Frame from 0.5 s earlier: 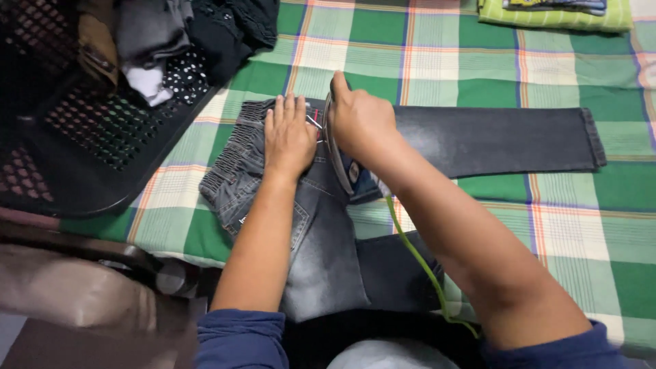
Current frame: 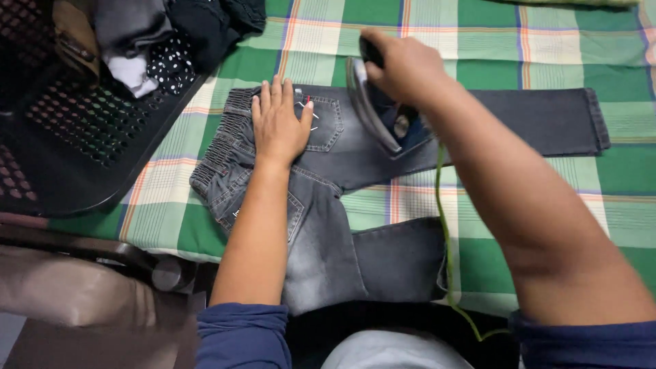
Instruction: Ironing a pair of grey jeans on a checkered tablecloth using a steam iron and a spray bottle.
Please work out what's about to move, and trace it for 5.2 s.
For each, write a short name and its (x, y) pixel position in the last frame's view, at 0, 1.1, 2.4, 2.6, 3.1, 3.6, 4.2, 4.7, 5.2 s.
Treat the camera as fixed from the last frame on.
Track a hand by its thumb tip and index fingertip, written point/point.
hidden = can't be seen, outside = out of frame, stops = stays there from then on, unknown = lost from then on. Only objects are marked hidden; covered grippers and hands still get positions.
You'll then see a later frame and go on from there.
steam iron with green cord: (390, 113) (352, 119) (409, 154) (395, 126) (423, 154) (410, 116) (416, 144) (409, 154) (400, 151)
left hand: (310, 103)/(286, 79) (317, 121)/(303, 89) (332, 116)/(329, 93) (335, 119)/(326, 88) (330, 114)/(322, 87) (331, 113)/(322, 87) (331, 113)/(321, 87) (333, 114)/(321, 87) (337, 113)/(321, 87)
right hand: (365, 66)/(364, 32) (329, 77)/(327, 49) (393, 127)/(376, 91) (376, 94)/(361, 59) (416, 141)/(405, 118) (406, 85)/(397, 76) (411, 134)/(401, 112) (406, 150)/(395, 130) (392, 144)/(384, 124)

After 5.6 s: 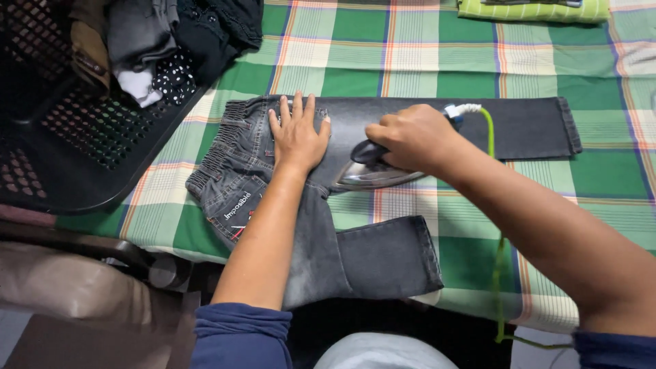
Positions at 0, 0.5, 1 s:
steam iron with green cord: (392, 160) (412, 135) (393, 124)
left hand: (327, 121)/(312, 98) (332, 122)/(327, 98) (335, 122)/(317, 95)
right hand: (391, 156)/(379, 139) (396, 118)/(405, 98) (384, 95)/(384, 86)

